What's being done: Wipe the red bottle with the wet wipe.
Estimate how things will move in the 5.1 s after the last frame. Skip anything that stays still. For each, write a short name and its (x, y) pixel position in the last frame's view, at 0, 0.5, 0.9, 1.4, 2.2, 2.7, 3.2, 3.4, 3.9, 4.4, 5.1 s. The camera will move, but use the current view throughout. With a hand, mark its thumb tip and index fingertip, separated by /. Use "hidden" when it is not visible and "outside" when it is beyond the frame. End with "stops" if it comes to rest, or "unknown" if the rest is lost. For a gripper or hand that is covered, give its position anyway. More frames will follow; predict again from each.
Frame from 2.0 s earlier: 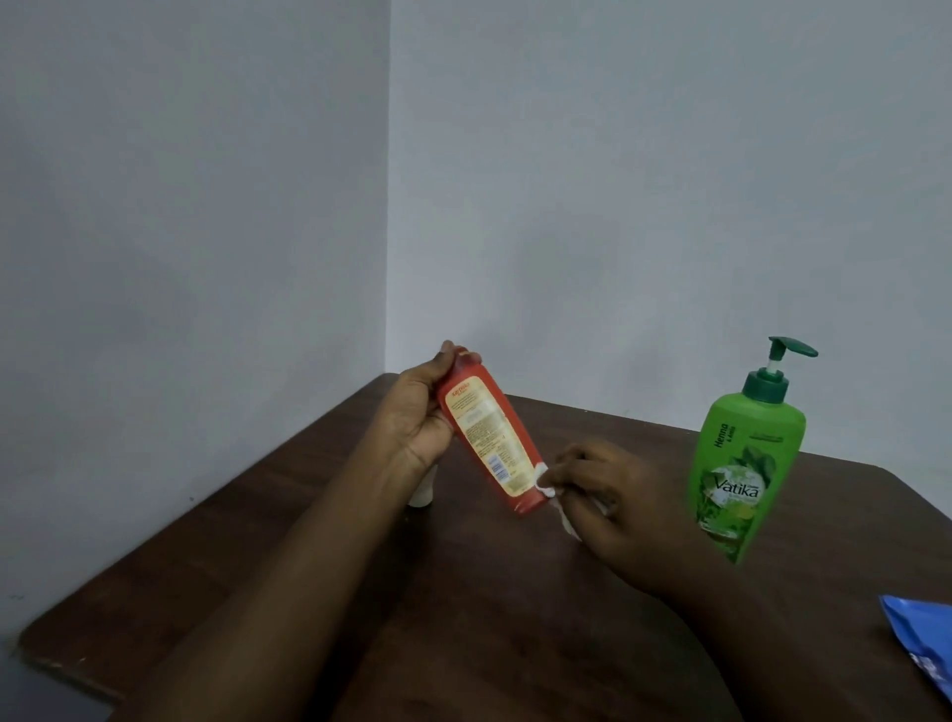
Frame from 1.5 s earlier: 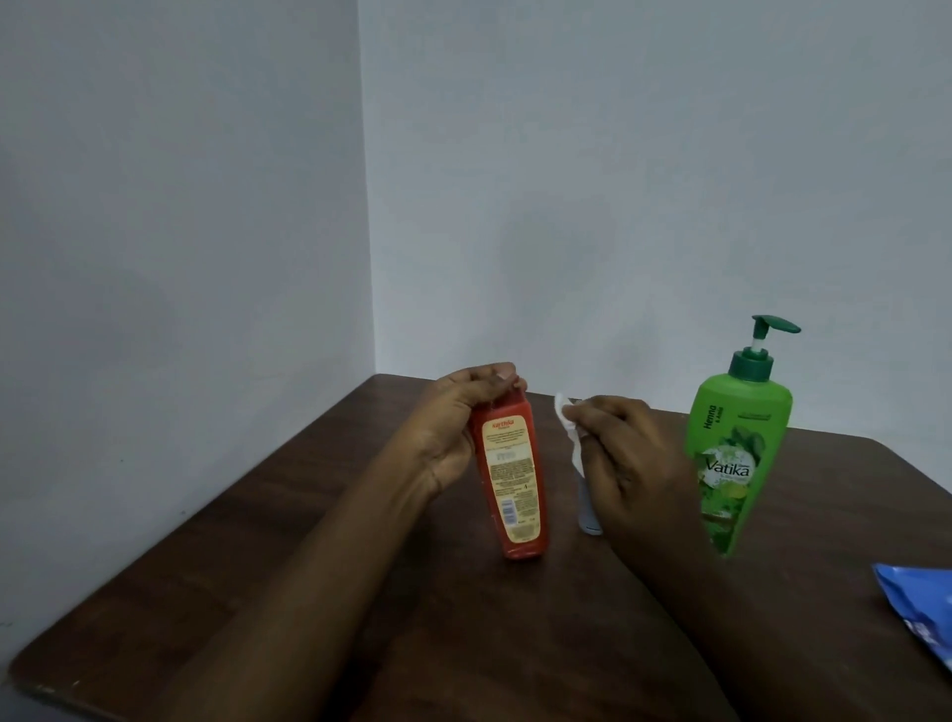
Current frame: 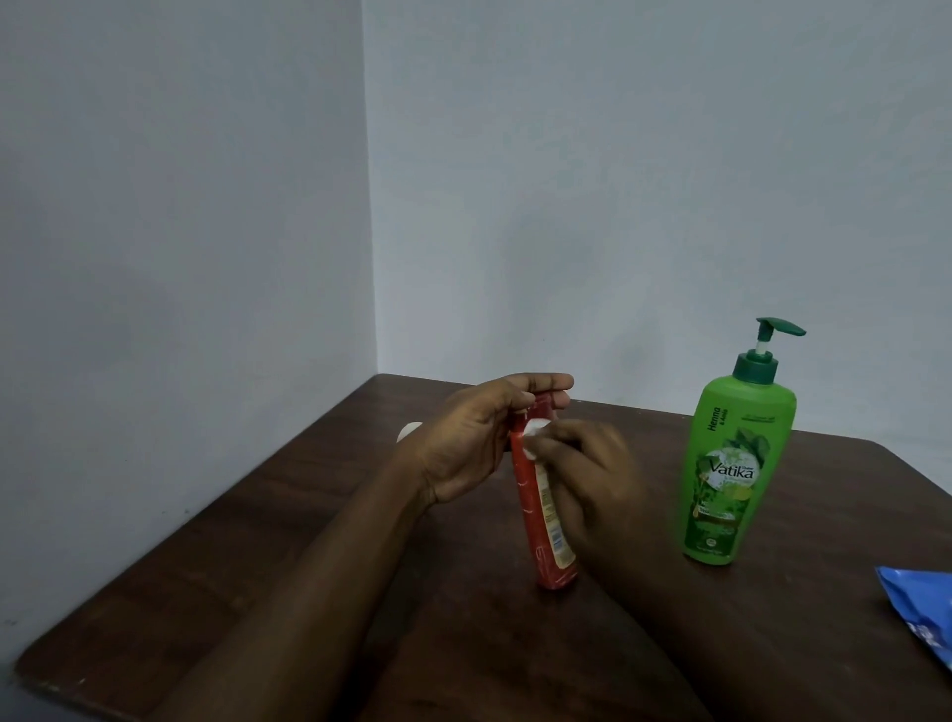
red shampoo bottle: (541, 494) (550, 495) (524, 455) (555, 499) (561, 492) (485, 395) (517, 421) (555, 468) (482, 391) (490, 394) (494, 385)
white wet wipe: (534, 433) (542, 433) (528, 459) (542, 433) (551, 419) (533, 449) (535, 447) (543, 426) (561, 440) (545, 438) (580, 452)
left hand: (524, 397)/(565, 384) (546, 404)/(550, 379) (515, 357)/(482, 343) (552, 378)/(516, 362) (559, 387)/(531, 360) (439, 308)/(406, 309) (483, 331)/(452, 323) (537, 364)/(508, 337) (418, 306)/(412, 305) (430, 312)/(428, 315) (420, 312)/(423, 319)
right hand: (556, 465)/(535, 435) (563, 457)/(541, 427) (543, 482)/(522, 475) (565, 451)/(543, 430) (577, 444)/(552, 417) (555, 466)/(528, 459) (556, 462)/(532, 449) (579, 449)/(545, 423) (573, 439)/(548, 433) (569, 456)/(547, 441) (591, 436)/(567, 430)

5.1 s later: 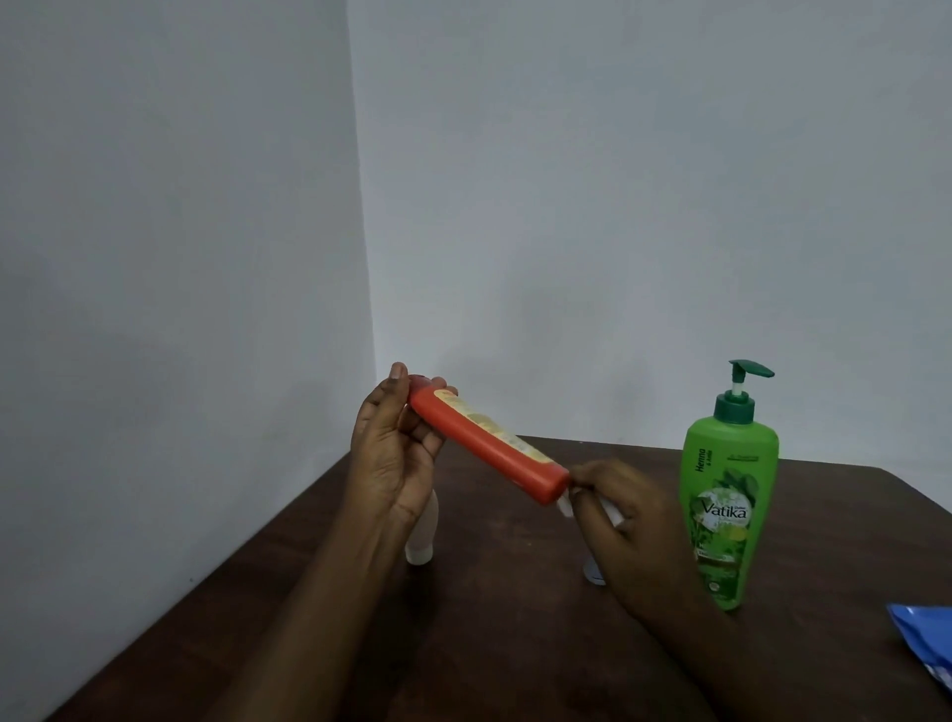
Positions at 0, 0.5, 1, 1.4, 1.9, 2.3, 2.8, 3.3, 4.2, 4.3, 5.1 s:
red shampoo bottle: (485, 439) (483, 462) (488, 470) (503, 446) (497, 449) (499, 458) (481, 447) (508, 531) (526, 566) (525, 568) (525, 579)
white wet wipe: (570, 503) (564, 549) (566, 553) (580, 528) (577, 535) (570, 551) (582, 511) (547, 487) (542, 480) (532, 485) (539, 501)
left hand: (409, 374)/(414, 379) (420, 371)/(422, 371) (405, 368)/(446, 363) (426, 369)/(442, 357) (435, 375)/(441, 357) (445, 379)/(453, 364) (415, 366)/(421, 360) (504, 407)/(522, 416) (522, 426)/(555, 441) (523, 426)/(554, 439) (529, 435)/(560, 443)
right hand: (580, 486)/(555, 481) (528, 525)/(509, 522) (536, 532)/(515, 534) (563, 518)/(556, 501) (581, 518)/(565, 500) (567, 531)/(551, 513) (602, 488)/(592, 473) (571, 492)/(546, 446) (556, 500)/(535, 478) (547, 511)/(524, 485) (541, 496)/(527, 485)

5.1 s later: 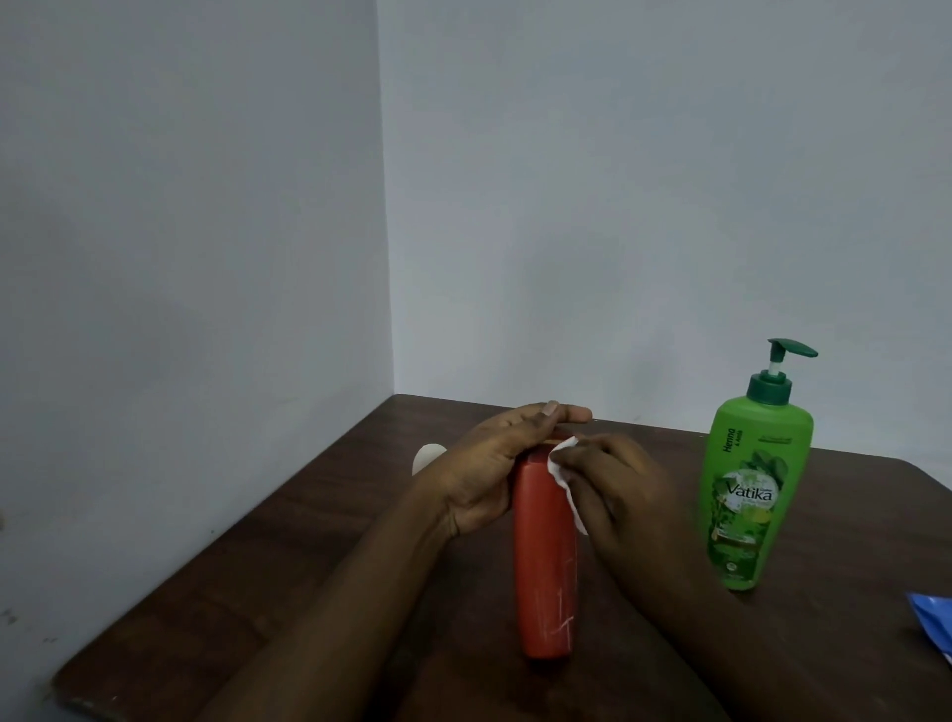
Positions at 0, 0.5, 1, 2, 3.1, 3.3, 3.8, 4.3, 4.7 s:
red shampoo bottle: (544, 549) (522, 526) (521, 554) (531, 567) (517, 501) (531, 517) (512, 510) (523, 518) (525, 541)
white wet wipe: (562, 473) (543, 493) (512, 518) (543, 456) (558, 559) (540, 497) (519, 603) (506, 620) (508, 530)
left hand: (554, 407)/(584, 417) (546, 396)/(565, 407) (542, 385)/(575, 417) (563, 403)/(589, 425) (512, 367)/(510, 378) (534, 380)/(529, 388) (518, 379)/(511, 392) (539, 394)/(528, 403) (553, 400)/(545, 414)
right hand: (566, 468)/(551, 457) (547, 508)/(538, 509) (528, 551)/(506, 537) (558, 495)/(535, 470) (599, 546)/(577, 526) (568, 516)/(545, 500) (531, 628)/(512, 606) (524, 674)/(503, 651) (525, 576)/(507, 544)

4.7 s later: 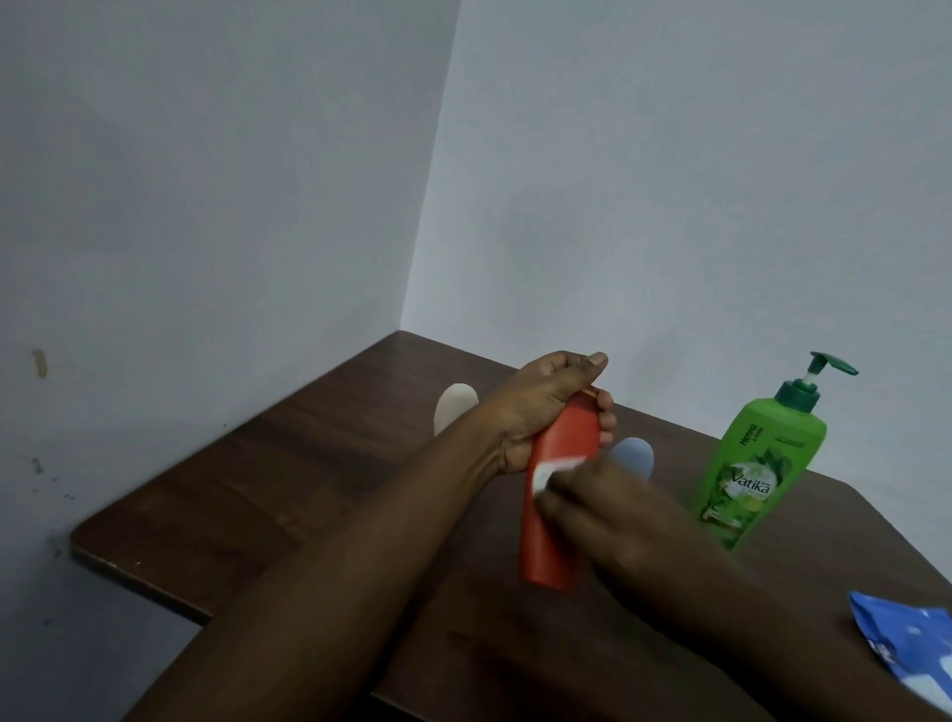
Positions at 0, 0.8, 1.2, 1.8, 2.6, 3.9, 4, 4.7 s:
red shampoo bottle: (553, 488) (580, 481) (586, 544) (572, 512) (563, 510) (578, 494) (581, 493) (581, 486)
white wet wipe: (552, 475) (541, 551) (596, 436) (603, 426) (580, 473) (636, 440) (634, 418) (617, 458)
left hand: (611, 364)/(594, 376) (627, 379)/(636, 406) (617, 363)/(646, 440) (622, 370)/(622, 413) (597, 357)/(608, 413) (579, 389)/(608, 393) (593, 391)/(615, 383) (605, 379)/(601, 388)
right hand: (564, 517)/(548, 487) (552, 595)/(537, 578) (601, 474)/(586, 450) (621, 458)/(600, 429) (594, 513)/(583, 472) (665, 416)/(641, 401) (666, 398)/(646, 384) (623, 458)/(605, 449)

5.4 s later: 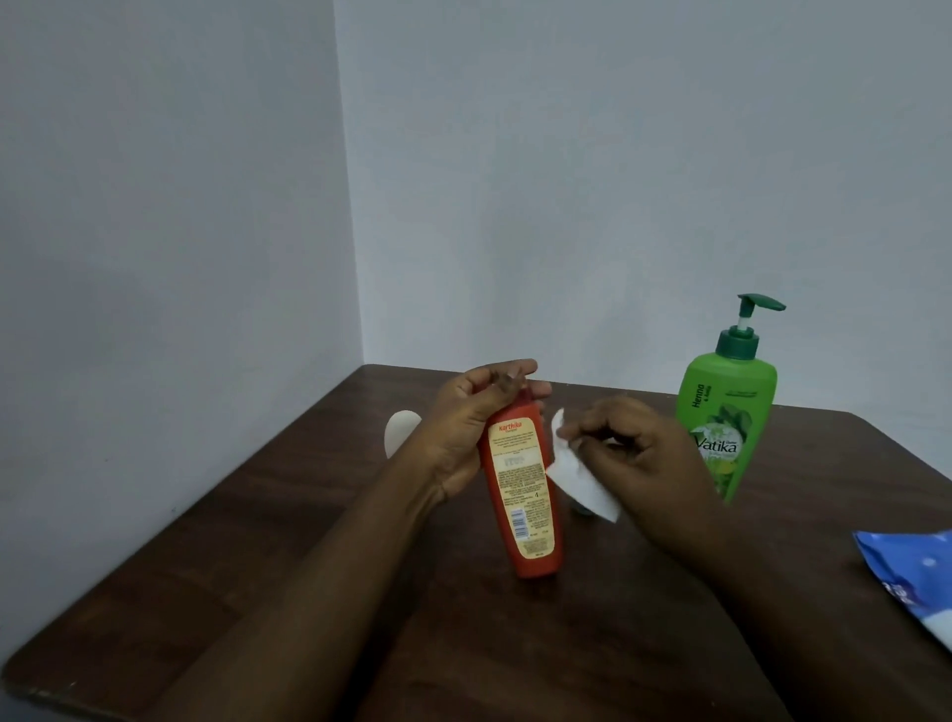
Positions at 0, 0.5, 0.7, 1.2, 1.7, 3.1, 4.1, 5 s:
red shampoo bottle: (521, 484) (540, 488) (537, 487) (537, 499) (499, 421) (482, 434) (526, 436) (519, 427)
white wet wipe: (577, 476) (554, 408) (536, 415) (529, 417) (499, 477) (564, 507) (605, 407) (613, 401)
left hand: (524, 378)/(533, 373) (526, 351)/(572, 380) (519, 359)/(567, 372) (537, 376)/(563, 345) (474, 342)/(492, 324) (432, 326)/(454, 326) (554, 422)/(519, 345) (538, 494)/(522, 422)
right hand: (585, 441)/(565, 436) (571, 447)/(548, 419) (552, 462)/(527, 430) (545, 472)/(514, 438) (526, 508)/(504, 510) (559, 470)/(536, 468) (636, 418)/(610, 418) (647, 414)/(621, 407)

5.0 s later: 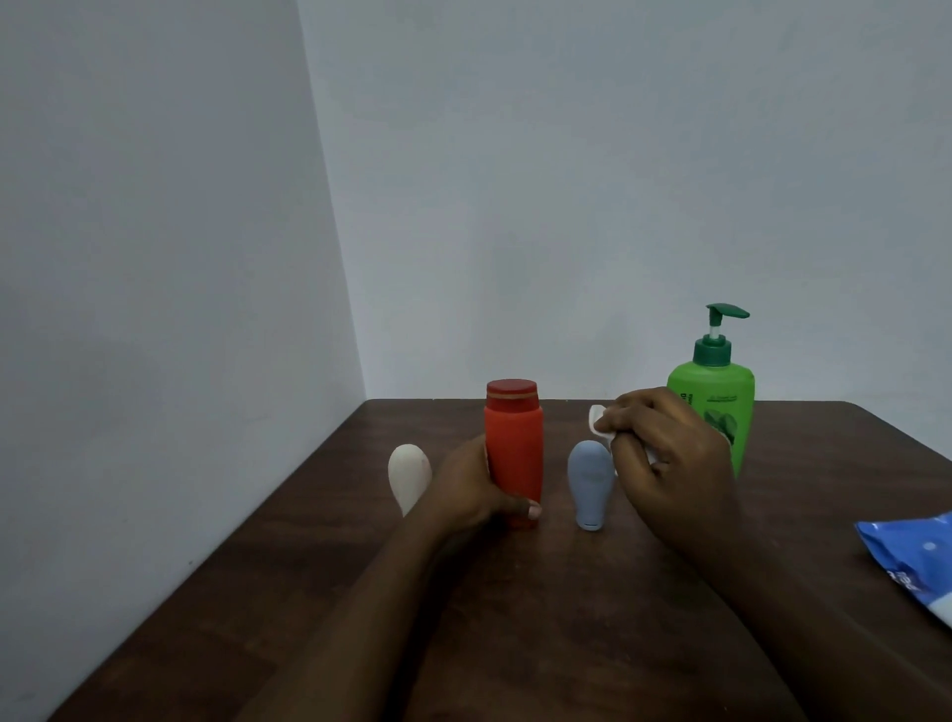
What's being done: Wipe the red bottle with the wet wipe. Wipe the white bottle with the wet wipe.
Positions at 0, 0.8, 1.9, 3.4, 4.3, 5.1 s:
white wet wipe: (598, 420) (598, 421) (591, 426) (596, 435) (602, 414) (681, 372)
small white bottle: (409, 479) (409, 479) (409, 479) (409, 479) (560, 533) (606, 390)
left hand: (540, 515)/(519, 446) (538, 488)/(516, 425) (541, 522)/(520, 457) (379, 465)/(348, 413) (533, 582)/(533, 527) (587, 448)/(560, 414)
right hand: (631, 429)/(606, 425) (629, 430)/(604, 424) (622, 432)/(597, 429) (624, 434)/(600, 428) (630, 420)/(602, 398) (694, 369)/(695, 331)

